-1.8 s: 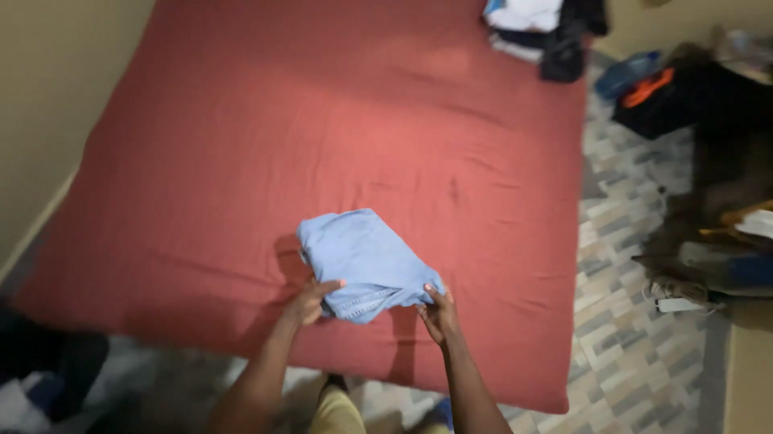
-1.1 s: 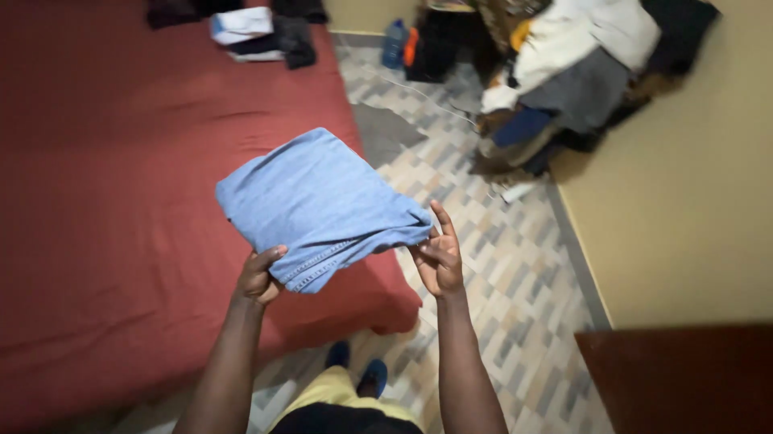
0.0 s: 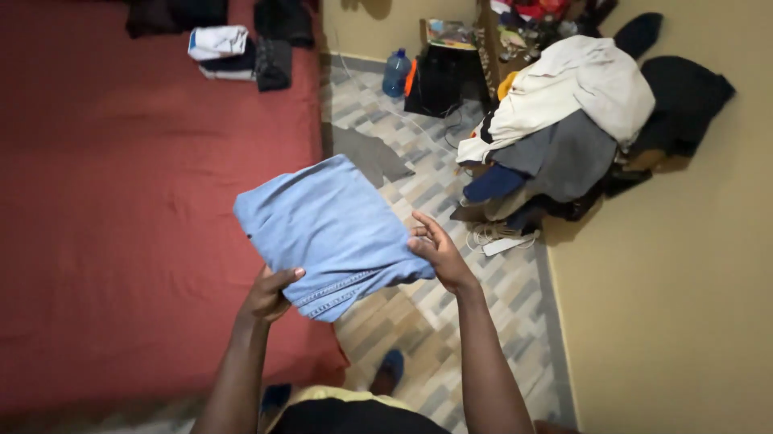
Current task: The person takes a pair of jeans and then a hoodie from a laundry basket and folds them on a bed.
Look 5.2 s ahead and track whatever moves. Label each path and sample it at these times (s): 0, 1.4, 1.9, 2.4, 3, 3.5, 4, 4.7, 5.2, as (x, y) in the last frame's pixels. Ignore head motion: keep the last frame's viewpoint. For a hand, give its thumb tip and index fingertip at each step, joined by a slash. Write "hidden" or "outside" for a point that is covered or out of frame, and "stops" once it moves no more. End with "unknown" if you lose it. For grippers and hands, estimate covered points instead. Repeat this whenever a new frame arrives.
folded light blue jeans: (326, 236) (202, 142) (198, 41) (233, 29) (229, 48) (216, 76) (216, 76) hidden hidden
left hand: (300, 267)/(304, 234) (190, 180)/(190, 177) (168, 53)/(166, 50) (208, 29)/(199, 16) (256, 64)/(243, 41) (284, 42)/(283, 30) (363, 73)/(379, 69) outside outside
right hand: (410, 244)/(414, 213) (250, 132)/(239, 106) (249, 66)/(256, 51) (277, 70)/(283, 55) (276, 84)/(278, 75) (286, 62)/(291, 36) (345, 93)/(361, 76) outside outside

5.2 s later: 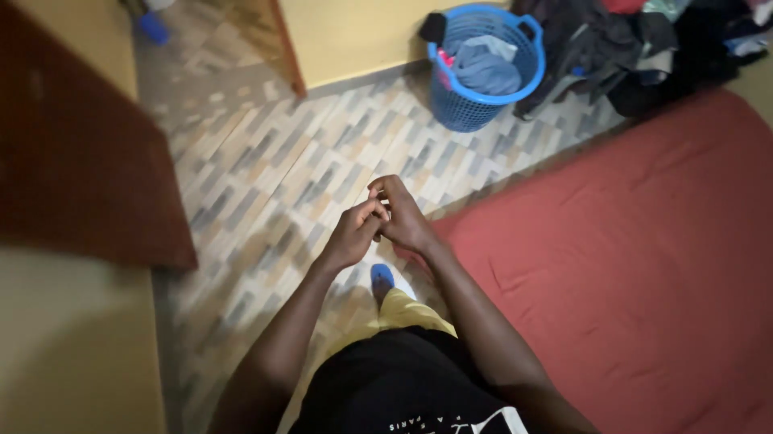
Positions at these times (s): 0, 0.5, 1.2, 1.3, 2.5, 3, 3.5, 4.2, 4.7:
light blue hoodie: (486, 70) (486, 70) (486, 70) (486, 70) (486, 70) (641, 117) (537, 107) outside hidden
left hand: (382, 215)/(385, 221) (407, 181)/(414, 181) (426, 164)/(428, 172) (425, 162)/(432, 168) (441, 204)/(443, 206) (449, 195)/(453, 197) (485, 169)/(491, 177) (572, 135)/(593, 138) (690, 131)/(741, 109)
right hand: (372, 220)/(371, 191) (393, 194)/(379, 157) (410, 166)/(407, 144) (413, 174)/(410, 145) (488, 242)/(491, 239) (528, 223)/(532, 221) (434, 195)/(432, 187) (589, 227)/(568, 216) (698, 224)/(706, 231)

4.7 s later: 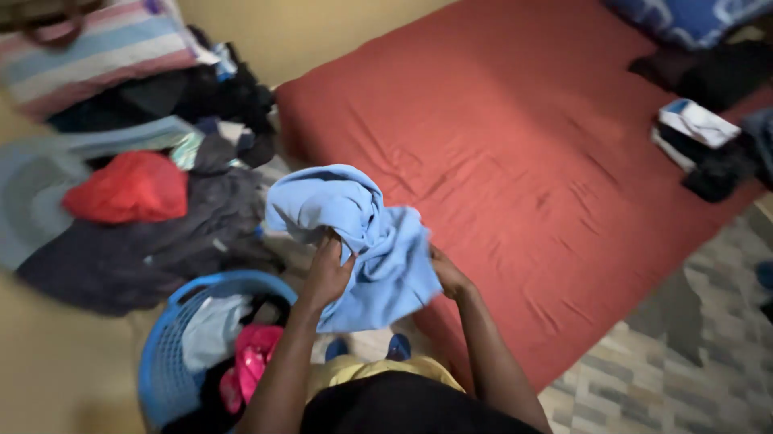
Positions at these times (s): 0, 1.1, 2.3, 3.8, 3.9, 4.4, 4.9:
light blue hoodie: (356, 247) hidden outside (618, 267) (634, 264) (696, 282) (598, 288)
left hand: (359, 253)/(352, 223) (454, 186)/(457, 181) (509, 183)/(534, 176) (486, 229)/(480, 222) (491, 224)/(487, 221) (503, 253)/(501, 248) (487, 211)/(489, 204)
right hand: (415, 253)/(410, 239) (482, 231)/(494, 214) (480, 206)/(479, 200) (484, 212)/(488, 201) (476, 213)/(481, 201) (452, 219)/(460, 205) (453, 214)/(458, 201)

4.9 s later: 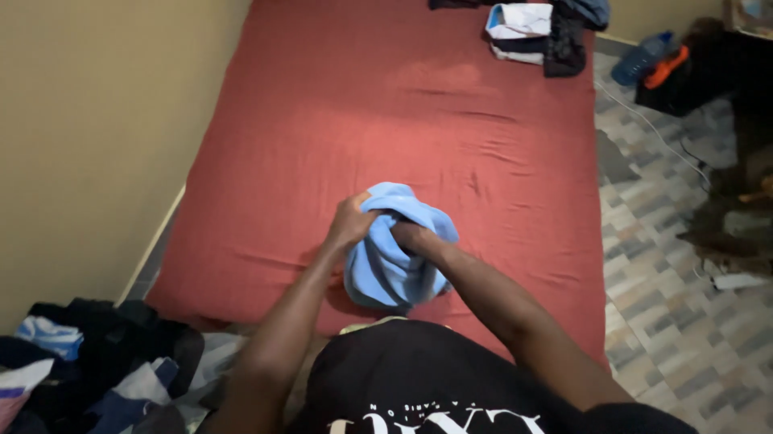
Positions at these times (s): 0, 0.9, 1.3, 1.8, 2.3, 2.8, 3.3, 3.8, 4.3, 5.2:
light blue hoodie: (399, 247) (371, 240) (370, 244) (357, 244) (368, 241) (365, 232) (375, 239) (372, 214) (398, 204) (398, 231)
left hand: (384, 207)/(382, 200) (363, 180)/(382, 182) (376, 188)/(371, 198) (398, 220)/(389, 225) (385, 219)/(381, 189) (339, 205)/(337, 195) (386, 216)/(391, 201) (351, 186)/(345, 152) (365, 229)/(363, 223) (391, 229)/(417, 220)
right hand: (377, 227)/(369, 215) (399, 194)/(402, 189) (409, 183)/(411, 171) (384, 237)/(377, 229) (389, 219)/(388, 214) (590, 119)/(616, 92) (424, 213)/(412, 204) (419, 222)/(408, 207) (405, 217)/(401, 183) (435, 188)/(433, 170)

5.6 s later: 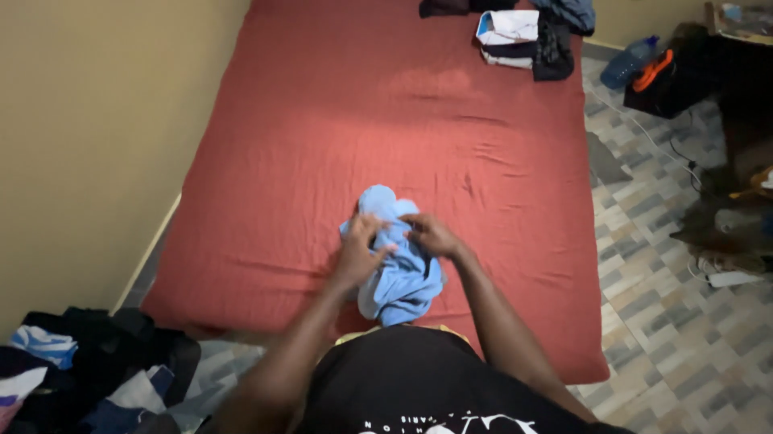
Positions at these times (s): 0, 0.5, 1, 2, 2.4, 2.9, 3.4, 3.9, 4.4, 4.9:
light blue hoodie: (396, 259) (416, 235) (380, 263) (396, 243) (393, 247) (410, 246) (399, 252) (346, 241) (348, 266) (355, 260)
left hand: (396, 254)/(390, 231) (370, 198)/(367, 193) (401, 222)/(397, 212) (386, 213)/(371, 198) (404, 237)/(407, 218) (378, 228)/(376, 209) (335, 197)/(339, 194) (177, 200)/(173, 198) (227, 236)/(205, 233) (369, 222)/(368, 212)
right hand: (407, 236)/(399, 224) (464, 180)/(438, 164) (375, 240)/(368, 229) (370, 183)/(349, 153) (378, 174)/(361, 165) (389, 163)/(382, 175) (400, 196)/(401, 198) (459, 226)/(447, 219) (488, 167)/(495, 145) (388, 171)/(384, 144)

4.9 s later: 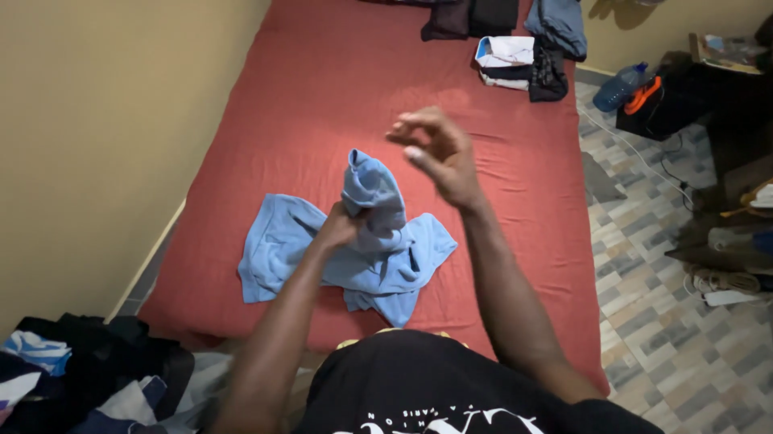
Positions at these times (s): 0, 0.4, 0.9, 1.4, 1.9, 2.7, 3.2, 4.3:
light blue hoodie: (356, 247) (354, 244) (352, 236) (350, 239) (355, 239) (353, 241) (349, 237) (374, 259)
left hand: (372, 210)/(371, 200) (377, 204)/(384, 183) (366, 187)/(378, 177) (371, 183)/(376, 174) (380, 194)/(387, 180) (370, 237)/(375, 178) (330, 197)/(329, 190) (364, 242)/(361, 188)
right hand: (401, 156)/(399, 127) (397, 179)/(388, 169) (407, 163)/(405, 161) (403, 167)/(399, 145) (410, 182)/(416, 171) (360, 222)/(358, 213) (383, 238)/(378, 227) (406, 211)/(402, 199)

